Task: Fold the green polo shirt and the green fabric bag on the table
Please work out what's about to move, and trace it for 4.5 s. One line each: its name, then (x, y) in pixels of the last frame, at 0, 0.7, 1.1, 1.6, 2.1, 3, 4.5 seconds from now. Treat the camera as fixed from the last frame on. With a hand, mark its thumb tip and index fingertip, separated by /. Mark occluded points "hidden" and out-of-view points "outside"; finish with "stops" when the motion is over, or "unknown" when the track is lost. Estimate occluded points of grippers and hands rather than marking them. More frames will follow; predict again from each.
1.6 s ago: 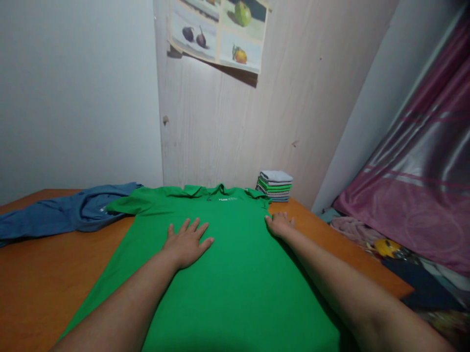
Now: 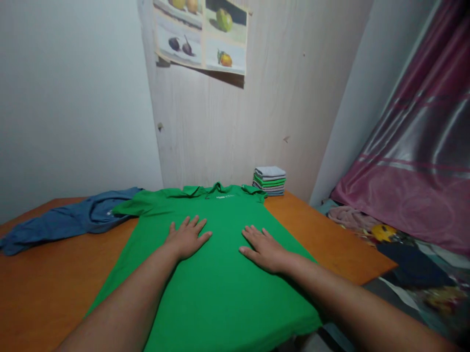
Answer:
left hand: (211, 233)/(206, 221) (213, 234)/(206, 222) (199, 234)/(186, 223) (198, 227)/(187, 224) (174, 220)/(160, 224) (184, 218)/(179, 218) (191, 213)/(187, 211)
right hand: (242, 247)/(244, 230) (229, 222)/(236, 213) stops

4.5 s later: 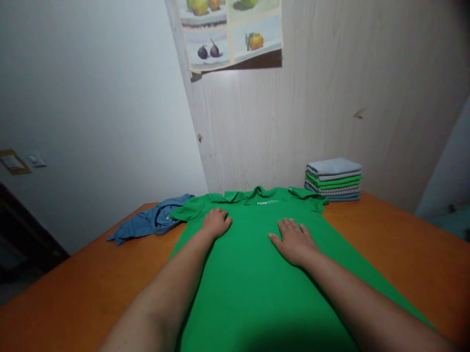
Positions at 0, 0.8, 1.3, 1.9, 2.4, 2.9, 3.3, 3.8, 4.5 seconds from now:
left hand: (231, 219)/(228, 216) (229, 218)/(222, 211) (223, 232)/(215, 222) (221, 248)/(210, 234) (196, 249)/(183, 236) (188, 259)/(181, 244) (208, 278)/(199, 253) (219, 297)/(207, 262) (207, 285)/(197, 259)

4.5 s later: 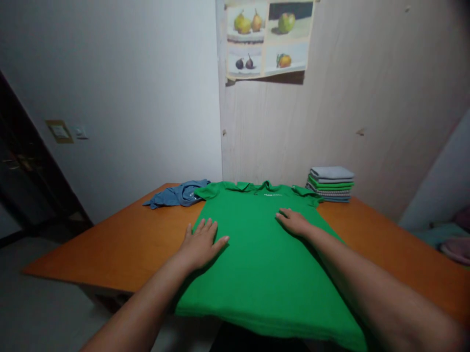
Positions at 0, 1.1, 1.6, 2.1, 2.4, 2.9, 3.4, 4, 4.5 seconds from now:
green polo shirt: (257, 244) (257, 244) (257, 244) (257, 244) (257, 244) (257, 244) (257, 244) (257, 244) (264, 230)
left hand: (228, 238)/(218, 224) (225, 243)/(219, 226) (225, 241)/(219, 225) (229, 240)/(220, 224) (246, 263)/(242, 240) (213, 258)/(208, 238) (241, 274)/(237, 250) (244, 310)/(260, 292) (244, 299)/(249, 288)
right hand: (276, 215)/(279, 211) (315, 234)/(325, 229) (293, 259)/(300, 241) (322, 256)/(330, 244) (279, 279)/(285, 254) (348, 279)/(354, 264) (300, 283)/(302, 260) (304, 332)/(287, 289) (314, 316)/(299, 294)

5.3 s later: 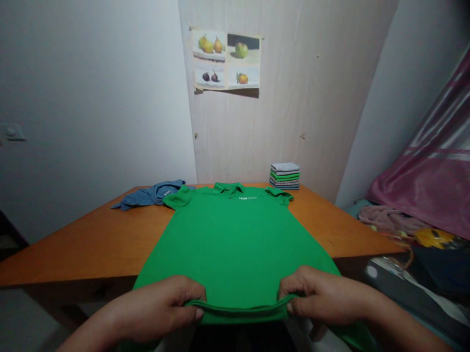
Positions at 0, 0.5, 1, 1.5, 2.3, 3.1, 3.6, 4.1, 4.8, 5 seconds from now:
right hand: (299, 313)/(293, 319) (279, 311)/(267, 307) (260, 235)/(262, 223) (251, 230)/(252, 219) (241, 214)/(246, 207) (251, 201)/(255, 198) (251, 198)/(255, 197) (247, 199)/(251, 196) stops

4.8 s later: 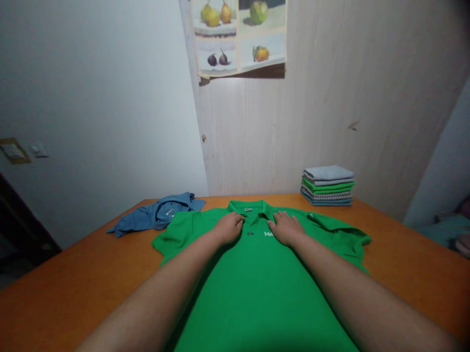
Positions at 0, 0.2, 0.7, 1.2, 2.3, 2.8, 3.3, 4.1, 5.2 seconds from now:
left hand: (243, 224)/(246, 225) (246, 224)/(249, 223) (247, 226)/(249, 222) (247, 226)/(249, 224) (251, 228)/(249, 223) (247, 229)/(250, 220) (247, 229)/(252, 225) (245, 229)/(248, 215) (225, 220)/(219, 217)
right hand: (269, 222)/(274, 215) (269, 222)/(274, 216) (259, 225)/(255, 222) (254, 230)/(250, 222) (253, 231)/(251, 224) (252, 232)/(249, 222) (261, 221)/(260, 215) (250, 233)/(247, 221) (246, 239)/(246, 225)

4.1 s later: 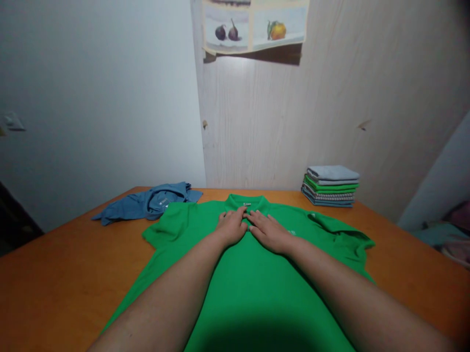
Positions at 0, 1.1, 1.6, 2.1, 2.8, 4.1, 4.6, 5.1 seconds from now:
green polo shirt: (251, 287) (251, 287) (239, 298) (237, 293) (238, 291) (236, 302) (234, 296) (233, 293)
left hand: (243, 224)/(247, 210) (222, 213)/(216, 211) (163, 215)/(159, 218) (177, 229)/(176, 230) (194, 221)/(197, 223) (189, 215)/(190, 214) unknown

